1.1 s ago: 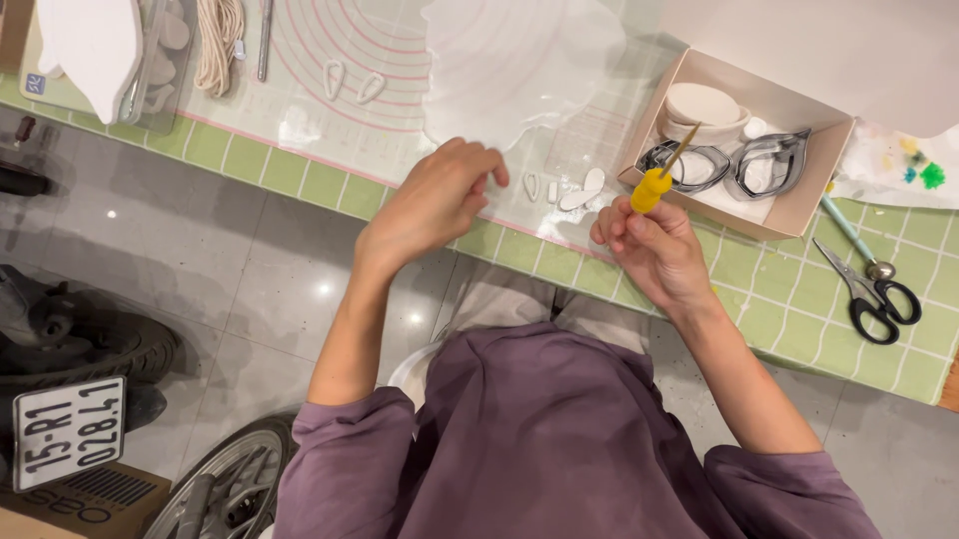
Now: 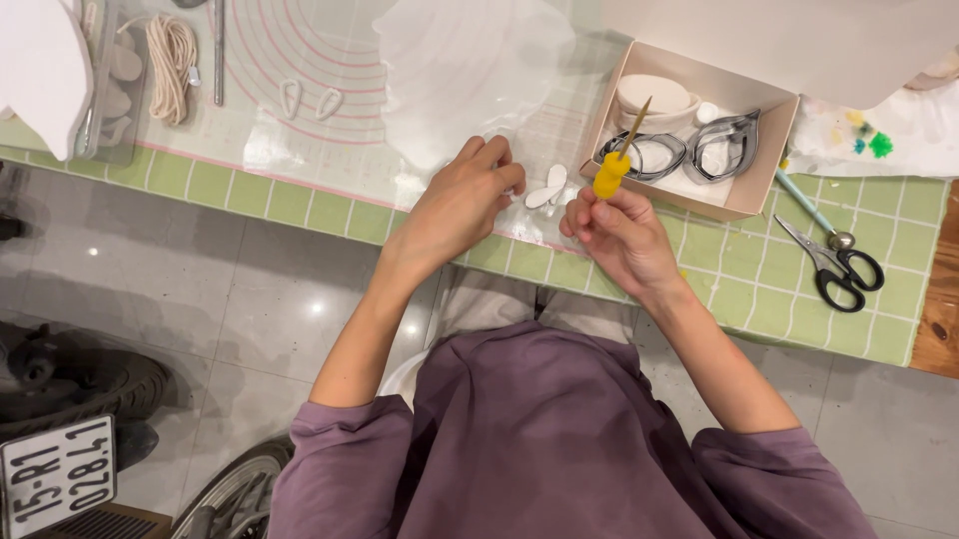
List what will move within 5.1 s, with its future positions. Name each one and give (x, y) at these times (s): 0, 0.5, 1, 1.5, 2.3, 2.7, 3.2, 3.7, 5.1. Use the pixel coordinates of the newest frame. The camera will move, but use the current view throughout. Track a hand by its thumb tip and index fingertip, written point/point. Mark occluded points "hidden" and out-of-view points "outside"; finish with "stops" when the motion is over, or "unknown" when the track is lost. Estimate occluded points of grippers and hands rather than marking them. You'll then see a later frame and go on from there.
yellow-handled craft tool: (613, 171) (609, 171) (610, 173) (603, 174) (603, 174) (605, 174) (604, 172) (673, 196) (689, 203)
small white clay petal: (539, 196) (539, 196) (539, 196) (539, 196) hidden hidden hidden (588, 125) (740, 172)
left hand: (503, 203)/(512, 193) (502, 203)/(508, 187) (505, 194)/(513, 181) (499, 195)/(522, 176) (511, 203)/(535, 178) (509, 196)/(530, 178) (511, 198)/(524, 180) (592, 129)/(594, 116) (745, 170)/(747, 155)
right hand: (601, 208)/(585, 198) (598, 211)/(583, 200) (600, 212)/(586, 204) (598, 212)/(580, 201) (597, 212)/(580, 202) (599, 213)/(582, 205) (597, 211)/(581, 203) (640, 230)/(631, 218) (662, 244)/(654, 236)

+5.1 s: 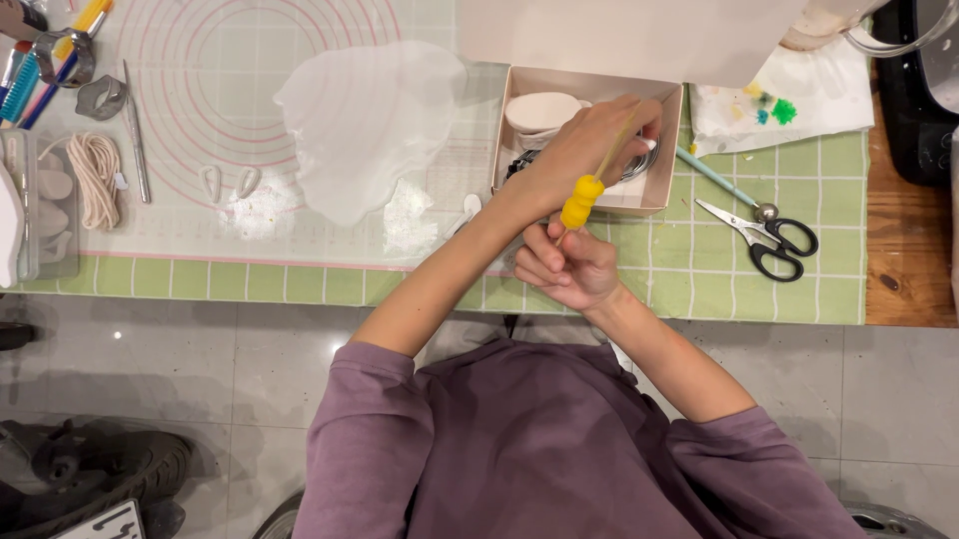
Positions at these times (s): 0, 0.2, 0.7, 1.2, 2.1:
left hand: (647, 144)/(642, 130) (647, 140)/(641, 126) (650, 141)/(648, 119) (494, 116)/(483, 103) (457, 222)/(475, 192)

